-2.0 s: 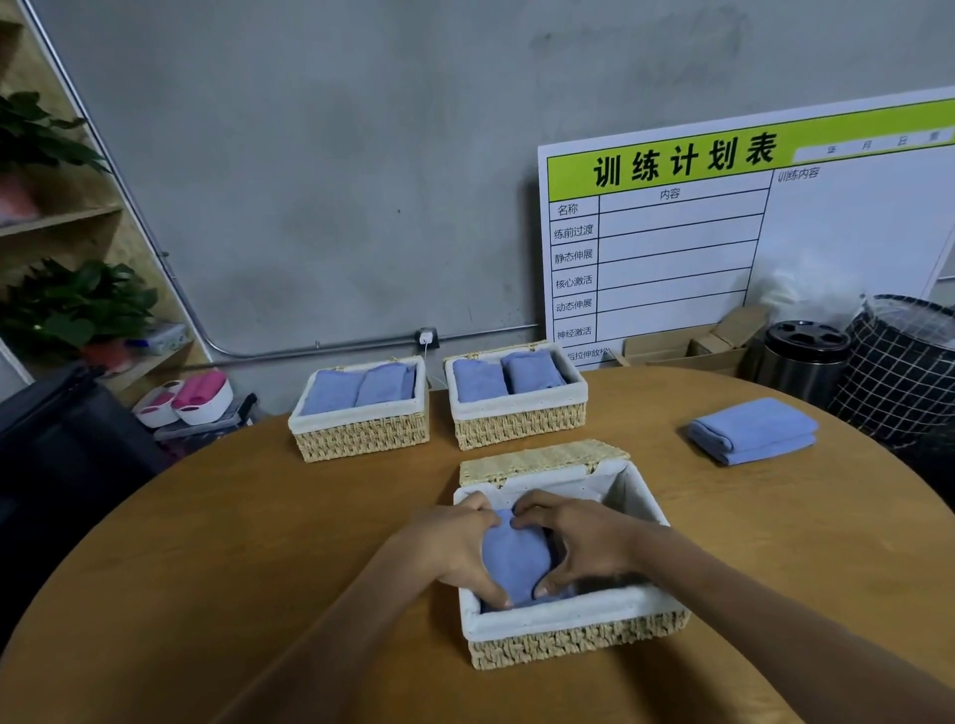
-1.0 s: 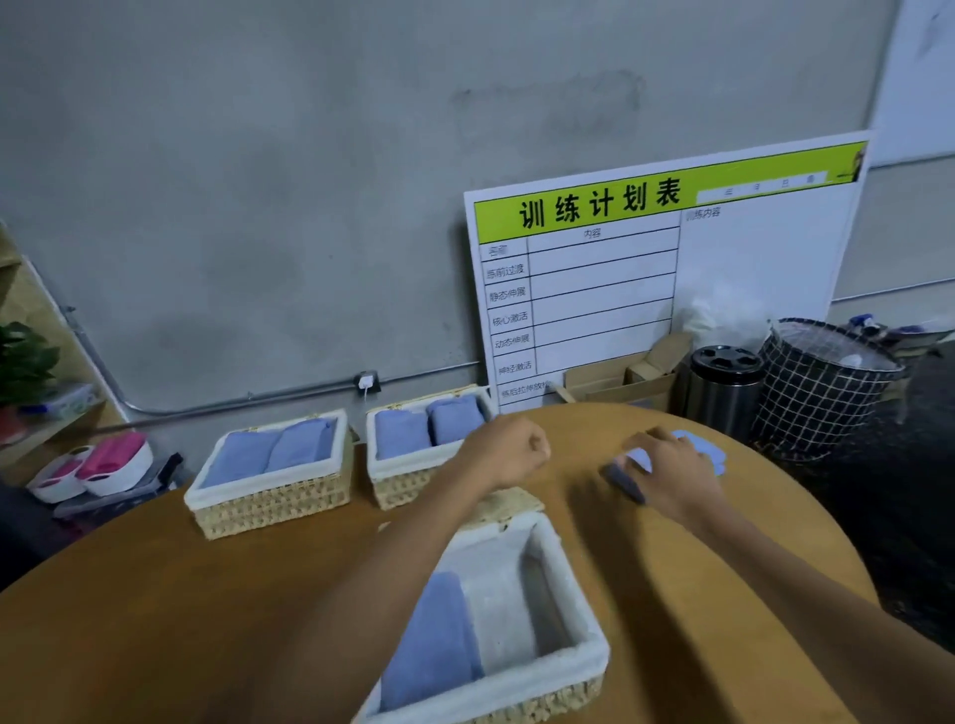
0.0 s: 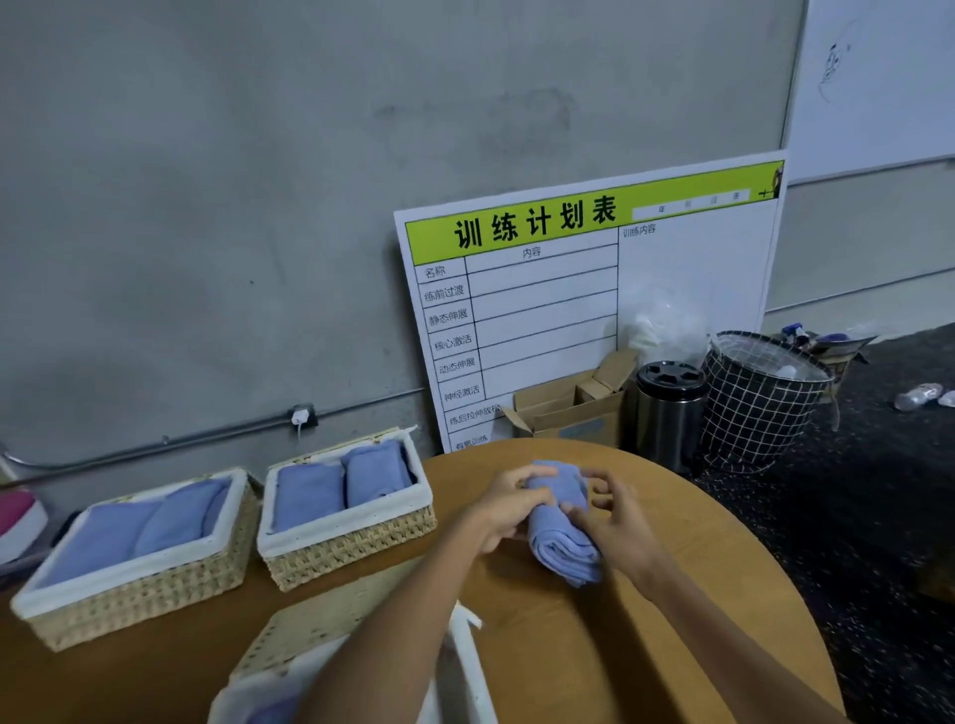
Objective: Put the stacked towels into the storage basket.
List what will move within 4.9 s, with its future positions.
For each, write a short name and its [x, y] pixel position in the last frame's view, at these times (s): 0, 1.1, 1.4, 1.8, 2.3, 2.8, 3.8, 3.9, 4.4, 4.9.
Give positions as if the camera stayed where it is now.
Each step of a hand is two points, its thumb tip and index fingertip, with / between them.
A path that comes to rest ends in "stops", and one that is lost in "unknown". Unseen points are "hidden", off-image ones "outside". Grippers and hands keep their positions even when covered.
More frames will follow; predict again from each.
folded blue towel: [275, 711] [275, 711] [275, 711] [275, 711] [275, 711] [275, 711] [430, 688] [470, 651] [526, 534] [497, 469]
folded blue towel: [563, 521] [412, 696] [411, 694] [412, 705] [420, 696] [421, 683] [521, 651] [551, 618] [587, 517] [547, 456]
wicker basket with hinged lid: [358, 679] [358, 679] [358, 679] [358, 679] [358, 679] [358, 679] [485, 713] [521, 672] [570, 547] [531, 478]
left hand: [554, 499]/[563, 473] outside/[390, 672] outside/[397, 664] outside/[380, 660] outside/[390, 649] outside/[392, 645] outside/[399, 607] outside/[431, 574] [570, 589]/[498, 479] [530, 504]/[471, 425]
right hand: [563, 505]/[576, 476] [418, 698]/[434, 650] [404, 688]/[432, 693] outside/[396, 660] outside/[404, 642] outside/[412, 643] outside/[551, 580] outside/[586, 545] [603, 579]/[610, 464] [559, 497]/[563, 429]

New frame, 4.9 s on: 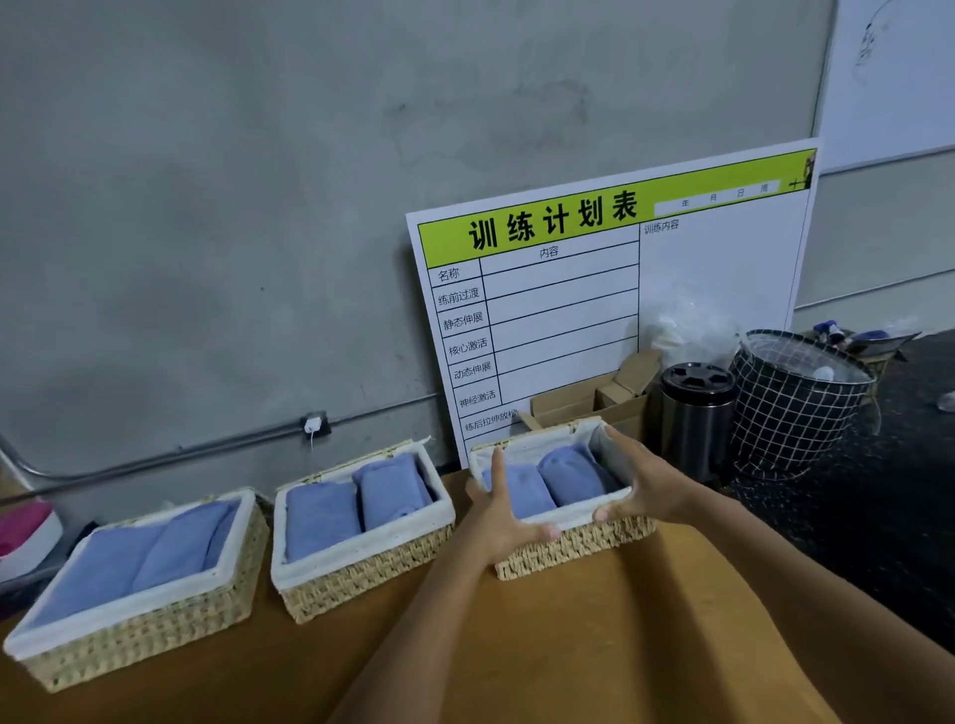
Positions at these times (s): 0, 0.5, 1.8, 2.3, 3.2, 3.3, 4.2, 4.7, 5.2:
folded blue towel: [522, 490] [511, 469] [501, 472] [501, 472] hidden hidden hidden hidden hidden
folded blue towel: [576, 475] [562, 460] [559, 460] [559, 460] hidden hidden hidden hidden hidden
wicker basket with hinged lid: [561, 502] [548, 480] [545, 479] [544, 477] [554, 465] stops
wicker basket with hinged lid: [363, 527] [363, 527] [363, 527] [363, 527] [363, 527] [363, 527] [363, 527] [362, 521] [338, 520]
left hand: [561, 532]/[493, 443] [540, 510]/[493, 432] [487, 382]/[443, 377] [445, 376]/[456, 391] [439, 418]/[409, 391] [384, 425]/[354, 404] [328, 462]/[289, 445] [314, 437]/[266, 416] [213, 443]/[218, 433]
right hand: [594, 524]/[594, 445] [562, 500]/[589, 414] [587, 346]/[561, 392] [617, 358]/[578, 407] [535, 389]/[551, 392] [493, 387]/[510, 397] [390, 410]/[406, 431] [413, 378]/[417, 386] [432, 367]/[439, 394]

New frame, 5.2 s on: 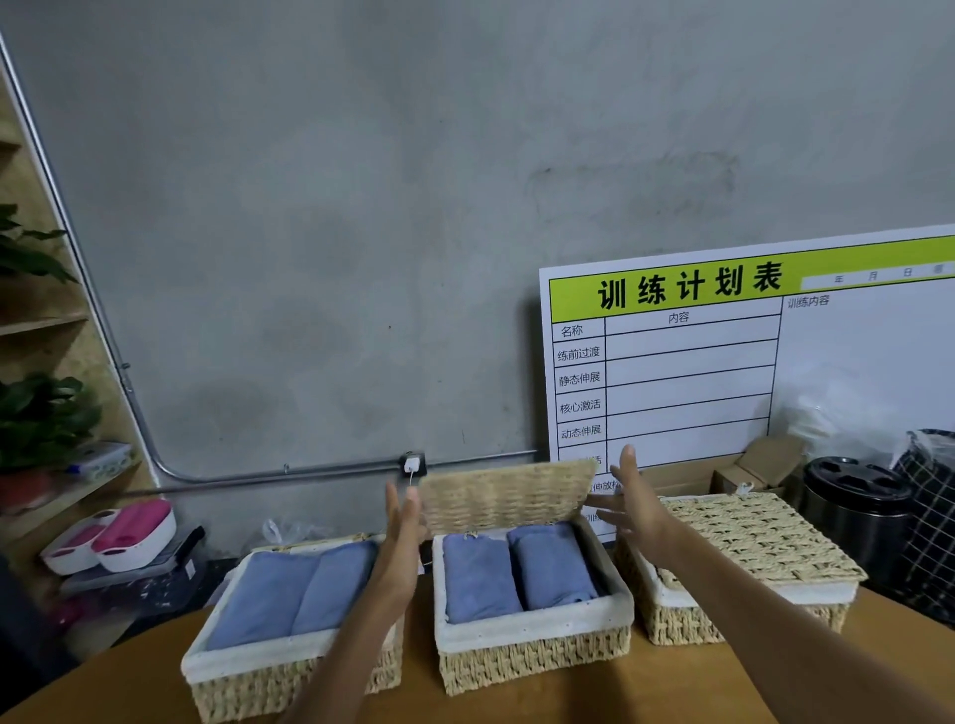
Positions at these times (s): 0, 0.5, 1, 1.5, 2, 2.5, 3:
left hand: [421, 489]/[393, 473] [505, 592]/[455, 520] [337, 528]/[305, 476] [319, 527]/[279, 487] [317, 517]/[271, 504] [296, 504]/[260, 494] [193, 498]/[190, 496]
right hand: [628, 435]/[609, 462] [557, 533]/[573, 497] [454, 496]/[470, 486] [377, 514]/[408, 492] [356, 511]/[402, 502] [369, 479]/[403, 483] [394, 455]/[400, 467]

